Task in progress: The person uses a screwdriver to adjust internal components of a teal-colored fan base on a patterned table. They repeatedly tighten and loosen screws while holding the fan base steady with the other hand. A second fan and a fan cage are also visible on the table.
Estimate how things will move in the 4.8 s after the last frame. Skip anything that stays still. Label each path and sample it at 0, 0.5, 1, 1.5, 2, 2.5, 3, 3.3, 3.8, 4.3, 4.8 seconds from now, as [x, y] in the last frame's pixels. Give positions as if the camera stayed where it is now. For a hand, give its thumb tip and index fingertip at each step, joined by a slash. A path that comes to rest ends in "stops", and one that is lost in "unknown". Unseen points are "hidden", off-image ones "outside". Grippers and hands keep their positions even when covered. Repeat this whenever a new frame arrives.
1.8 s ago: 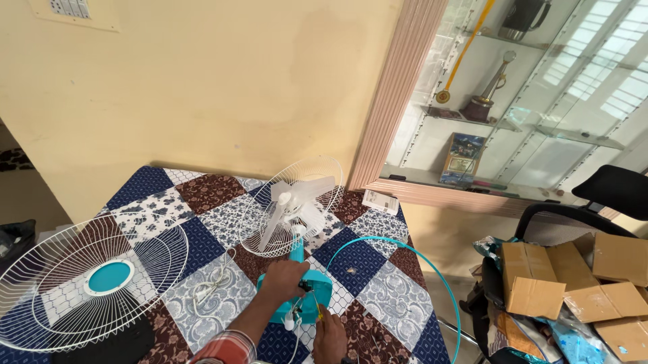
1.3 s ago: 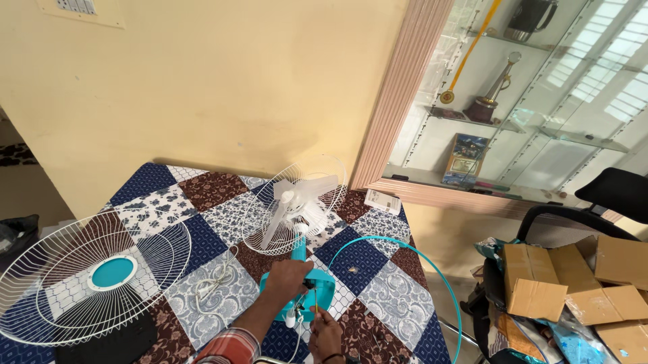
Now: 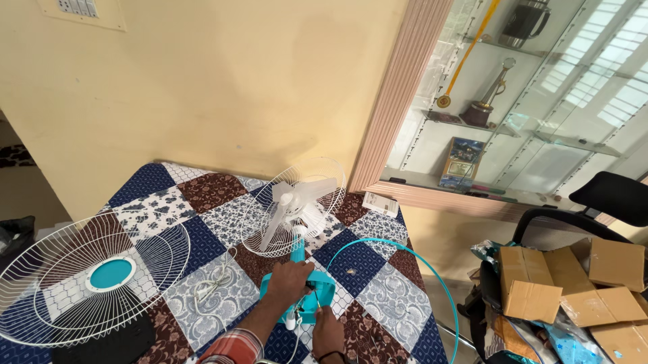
right hand: [319, 307]/[318, 313] [322, 307]/[315, 313] [323, 309]/[326, 308] [319, 304]/[313, 304] [324, 305]/[310, 307] [322, 313]/[324, 299] [320, 310]/[322, 300] [320, 311]/[321, 301] [321, 309]/[323, 299] [319, 314]/[323, 296] [318, 310]/[319, 293]

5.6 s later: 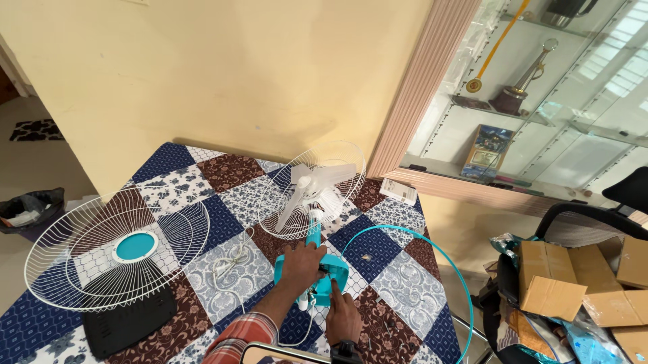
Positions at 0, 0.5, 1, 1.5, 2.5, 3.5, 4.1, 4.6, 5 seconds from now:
yellow-handled screwdriver: [333, 284] [333, 287] [340, 303] [346, 300] [339, 298] [340, 297] [334, 286] stops
left hand: [322, 277]/[321, 254] [318, 275]/[322, 254] [316, 278]/[323, 242] [288, 294]/[256, 290] [283, 271]/[282, 268] [284, 273]/[271, 246] [316, 277]/[323, 247] [309, 269]/[319, 249] [308, 270]/[320, 249]
right hand: [333, 298]/[335, 280] [335, 291]/[333, 281] [344, 296]/[333, 292] [342, 308]/[344, 297] [341, 308]/[344, 295] [340, 303]/[341, 292] [343, 313]/[339, 284] [339, 310]/[339, 284] [334, 291]/[334, 285]

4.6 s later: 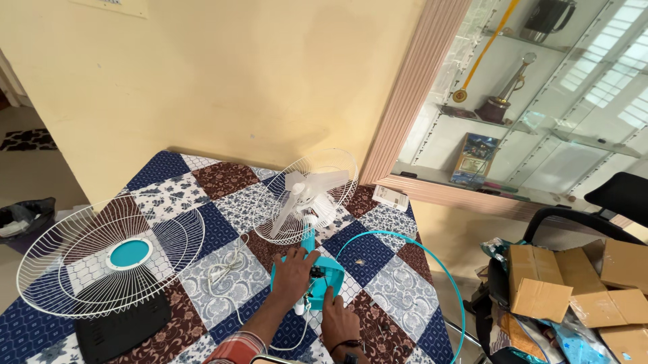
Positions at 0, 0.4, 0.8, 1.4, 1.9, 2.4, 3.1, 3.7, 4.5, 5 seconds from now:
yellow-handled screwdriver: [328, 290] [327, 294] [327, 295] [332, 297] [332, 297] [328, 290] [329, 287] [330, 282] [331, 286] [335, 305]
left hand: [305, 273]/[314, 253] [304, 275]/[315, 254] [309, 279]/[316, 254] [307, 279]/[316, 252] [306, 278]/[316, 251] [306, 276]/[315, 251] [298, 270]/[315, 247] [302, 268]/[319, 241] [304, 264]/[319, 245] [307, 284]/[322, 260]
right hand: [334, 315]/[334, 289] [329, 296]/[330, 290] [335, 298]/[320, 292] [332, 306]/[335, 293] [332, 303]/[334, 290] [330, 302]/[334, 287] [329, 296]/[332, 283] [330, 289]/[333, 279] [331, 292]/[334, 283] [337, 309]/[337, 298]

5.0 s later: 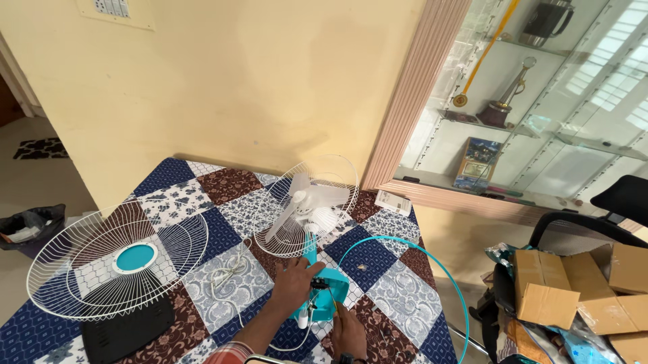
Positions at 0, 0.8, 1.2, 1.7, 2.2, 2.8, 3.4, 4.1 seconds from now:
yellow-handled screwdriver: [335, 308] [338, 308] [333, 308] [321, 304] [315, 306] [316, 304] [312, 302] [306, 306]
teal table fan with white blades: [311, 242] [312, 242] [307, 243] [298, 242] [291, 242] stops
left hand: [308, 288]/[321, 264] [313, 287]/[320, 266] [315, 291]/[312, 266] [301, 288]/[299, 267] [293, 289]/[290, 266] [296, 290]/[294, 261] [300, 289]/[294, 262] [294, 287]/[294, 266]
right hand: [337, 313]/[338, 301] [335, 313]/[337, 300] [333, 313]/[335, 301] [320, 309]/[322, 297] [313, 310]/[313, 299] [314, 307]/[316, 298] [310, 307]/[313, 299] [313, 304]/[300, 301]

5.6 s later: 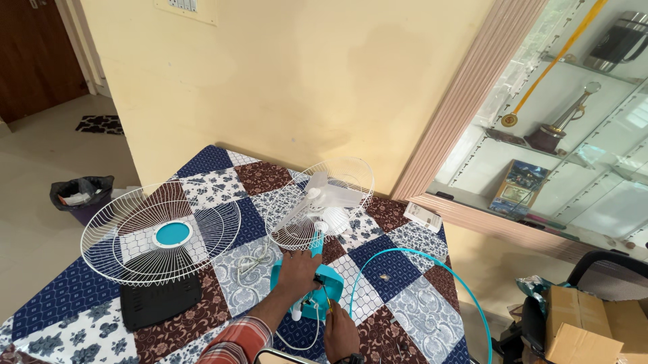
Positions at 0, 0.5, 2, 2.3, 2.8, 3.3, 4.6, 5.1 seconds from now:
left hand: [320, 290]/[315, 264] [311, 285]/[315, 263] [292, 293]/[284, 260] [293, 293]/[284, 261] [292, 292]/[281, 260] [295, 293]/[280, 259] [313, 276]/[310, 279] [313, 274]/[313, 273]

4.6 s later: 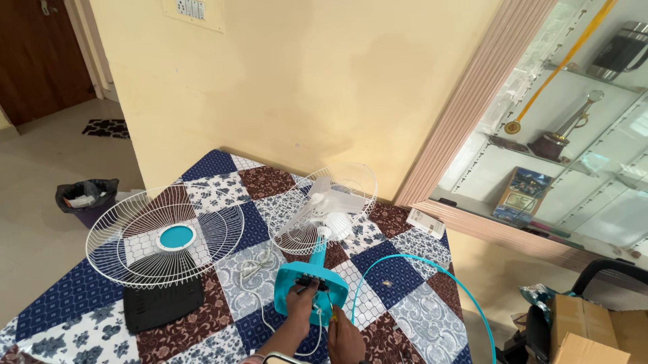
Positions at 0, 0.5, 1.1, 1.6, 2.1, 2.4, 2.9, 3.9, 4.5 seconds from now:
left hand: [316, 280]/[313, 283] [316, 278]/[316, 277] [317, 281]/[314, 282] [316, 280]/[315, 282] [318, 281]/[317, 284] [317, 281]/[317, 285] [319, 281]/[318, 285] [324, 297]/[320, 267] [324, 289]/[329, 265]

